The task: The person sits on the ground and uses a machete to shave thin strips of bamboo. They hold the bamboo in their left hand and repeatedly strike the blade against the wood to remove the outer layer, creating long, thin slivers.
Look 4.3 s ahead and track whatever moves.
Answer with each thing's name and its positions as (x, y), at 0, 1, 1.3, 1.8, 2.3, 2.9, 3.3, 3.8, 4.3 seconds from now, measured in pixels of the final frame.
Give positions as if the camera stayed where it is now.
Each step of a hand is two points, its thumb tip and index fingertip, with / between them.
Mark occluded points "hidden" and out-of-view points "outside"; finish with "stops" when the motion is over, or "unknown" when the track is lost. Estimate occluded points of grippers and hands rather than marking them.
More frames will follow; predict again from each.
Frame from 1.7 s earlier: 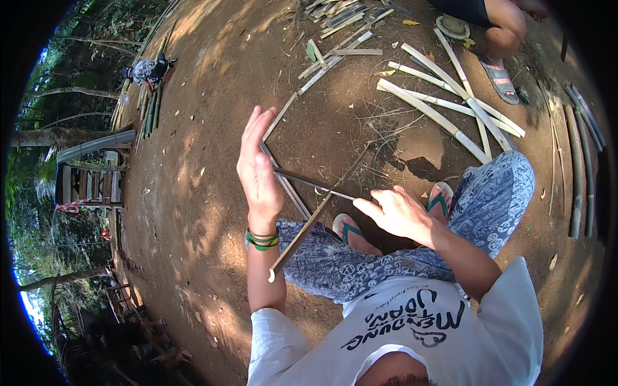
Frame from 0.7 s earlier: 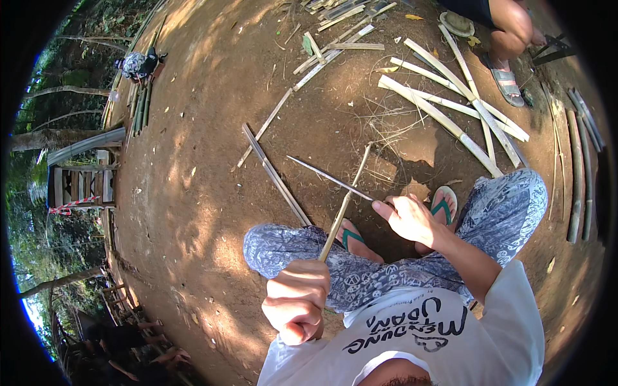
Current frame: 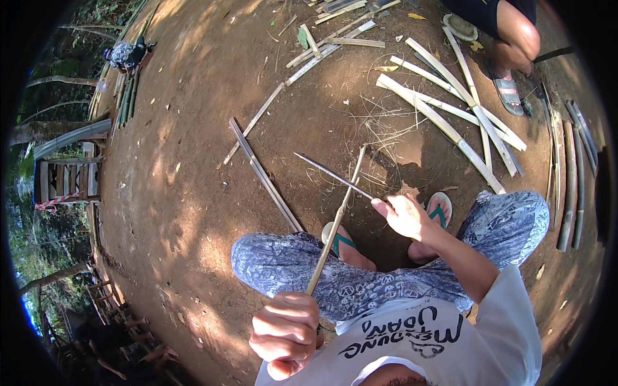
machete with reddish handle: (348, 183) (372, 159) (376, 164) (370, 111) (380, 155) (279, 290) (286, 274) (301, 263) (296, 276)
long flat bamboo strip with one node: (338, 218) (319, 203) (305, 229) (296, 212) (328, 251) (356, 239) (353, 231) stops
left hand: (279, 369)/(304, 351) (208, 331)/(250, 332) (171, 349)/(217, 355) (186, 349)/(224, 351) (271, 343)/(279, 321) (314, 333)/(295, 330) (299, 334)/(288, 326) (308, 343)/(293, 332) (312, 336)/(295, 326)
right hand: (378, 201)/(391, 212) (387, 177)/(398, 187) (385, 175)/(399, 183) (355, 138)/(358, 146) (366, 181)/(374, 183) (368, 327)/(368, 303) (362, 310)/(367, 290) (366, 293)/(373, 278) (369, 295)/(372, 286)

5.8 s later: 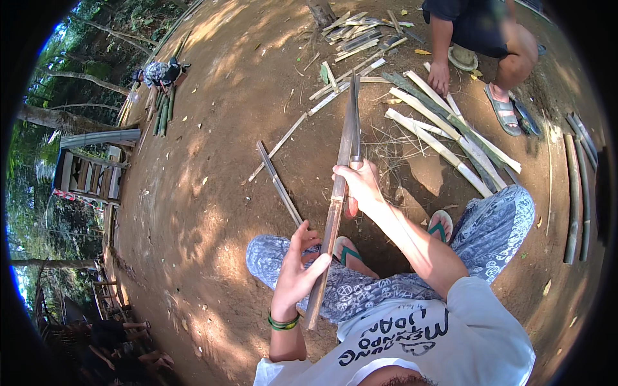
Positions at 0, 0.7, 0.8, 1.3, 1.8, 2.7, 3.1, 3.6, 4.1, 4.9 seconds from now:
machete with reddish handle: (355, 137) (335, 190) (346, 137) (374, 92) (365, 83) (333, 218) (348, 158) (338, 174) (389, 71) (407, 53)
long flat bamboo strip with one node: (338, 198) (327, 176) (326, 176) (341, 198) (312, 207) (333, 191) (330, 204) (327, 212) (336, 218) (342, 222)
left hand: (331, 256)/(302, 223) (336, 246)/(321, 215) (334, 262)/(319, 233) (333, 295)/(323, 269) (322, 265)/(326, 247) (341, 249)/(345, 228) (333, 276)/(339, 257) (329, 282)/(338, 264) (336, 305)/(339, 288) (334, 321)/(336, 306)
right hand: (336, 169)/(341, 168) (374, 184)/(381, 169) (384, 152)/(391, 139) (409, 116)/(416, 111) (390, 114)/(406, 113) (375, 206)/(378, 195) (389, 156)/(393, 145) (379, 181)/(386, 169) (420, 102)/(426, 101) (432, 82)/(440, 84)

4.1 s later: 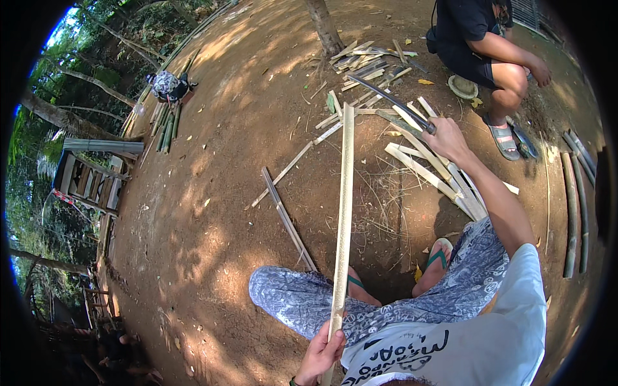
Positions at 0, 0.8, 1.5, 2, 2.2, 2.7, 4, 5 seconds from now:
machete with reddish handle: (398, 102) (414, 84) (343, 241) (391, 77) (373, 112) (363, 164) (343, 255) (393, 123)
long flat bamboo strip with one node: (343, 246) (348, 249) (341, 221) (342, 249) (342, 250) (347, 247) (348, 218) (340, 263)
left hand: (341, 330)/(344, 313) (338, 345)/(341, 330) (338, 290)/(347, 297) (333, 333)/(338, 340) (332, 311)/(343, 321) (332, 306)/(342, 325) (339, 262)/(354, 280) (336, 293)/(345, 302)
right hand: (426, 133)/(431, 132) (437, 113)/(444, 115) (383, 228)/(382, 211) (419, 106)/(429, 107) (401, 142)/(416, 144) (401, 177)/(407, 169) (384, 247)/(386, 234) (415, 160)/(422, 163)

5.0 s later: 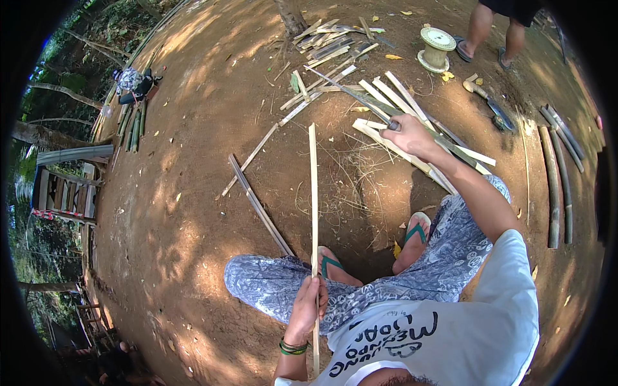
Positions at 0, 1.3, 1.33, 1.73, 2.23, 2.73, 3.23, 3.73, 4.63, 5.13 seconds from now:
machete with reddish handle: (359, 97) (345, 177) (347, 178) (317, 225) (323, 226) (351, 213) (353, 212) (356, 213) (333, 210) (354, 211)
long flat bamboo strip with one node: (315, 246) (260, 196) (265, 198) (287, 229) (288, 236) (295, 233) (290, 228) (282, 225) (281, 211) (272, 212)
left hand: (314, 278)/(325, 286) (143, 173)/(169, 158) (157, 183)/(186, 172) (251, 259)/(284, 240) (258, 283)/(293, 257) (258, 284)/(293, 257) (250, 275)/(286, 252) (236, 259)/(271, 242) (234, 236)/(266, 225) (236, 230)/(257, 219)
right hand: (385, 134)/(393, 136) (363, 209)/(370, 201) (362, 212)/(370, 207) (339, 251)/(350, 251) (348, 244)/(353, 242) (363, 235)/(370, 236) (363, 235)/(369, 236) (364, 235)/(372, 237) (348, 234)/(354, 239) (359, 233)/(365, 239)

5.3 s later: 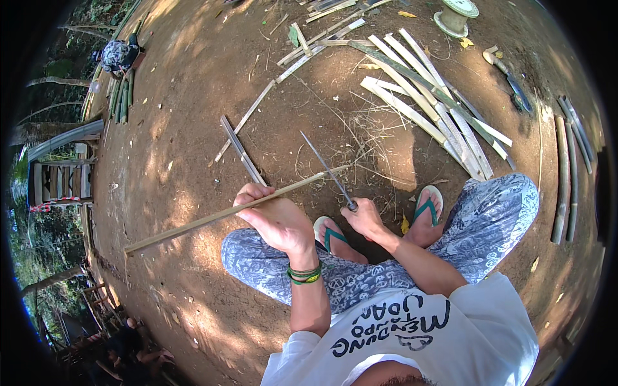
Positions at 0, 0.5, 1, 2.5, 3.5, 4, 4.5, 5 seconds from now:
machete with reddish handle: (334, 177) (350, 177) (339, 179) (361, 180) (363, 178) (371, 96) (310, 70) (334, 111)
long flat bamboo strip with one node: (268, 197) (275, 188) (278, 199) (272, 182) (269, 191) (329, 194) (317, 152) (322, 202)
left hand: (236, 217)/(253, 198) (244, 205)/(260, 192) (250, 228)/(268, 203) (242, 188)/(266, 183) (206, 201)/(234, 201) (305, 275)/(281, 249) (334, 171)/(331, 142) (333, 223)/(339, 205)
right hand: (346, 210)/(353, 213) (359, 204)/(368, 206) (362, 204)/(370, 205) (366, 204)/(372, 212) (365, 196)/(371, 204) (345, 120)/(344, 122) (343, 117)/(358, 117) (382, 129)/(392, 119)

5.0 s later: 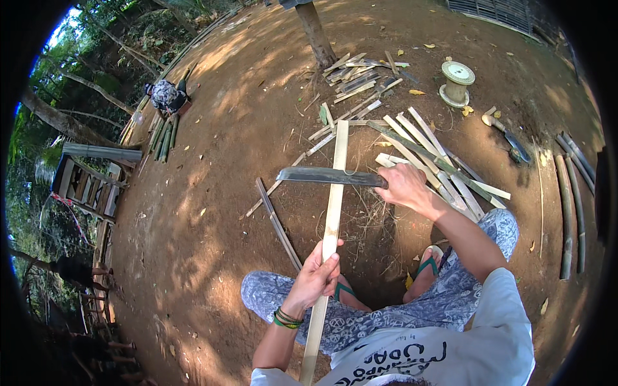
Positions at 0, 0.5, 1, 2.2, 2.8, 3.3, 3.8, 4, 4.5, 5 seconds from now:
machete with reddish handle: (346, 178) (345, 197) (362, 182) (342, 241) (359, 207) (351, 216) (354, 222) (358, 217) (365, 191) (356, 234)
long flat bamboo strip with one node: (330, 240) (330, 258) (347, 262) (344, 256) (346, 267) (343, 262) (347, 264) (343, 270) (347, 270) (355, 270)
left hand: (338, 256)/(343, 244) (336, 269)/(338, 256) (350, 274)/(353, 258) (350, 268)/(349, 251) (347, 299)/(344, 278) (347, 281)/(350, 267) (348, 298)/(348, 280) (345, 306)/(344, 288) (348, 303)/(344, 282) (351, 304)/(351, 283)
right hand: (381, 191)/(389, 184) (381, 209)/(388, 206) (385, 206)/(391, 200) (374, 246)/(380, 236) (392, 213)/(398, 205) (383, 228)/(390, 221) (386, 228)/(391, 217) (390, 219)/(395, 211) (397, 210)/(404, 203) (390, 228)/(395, 216)

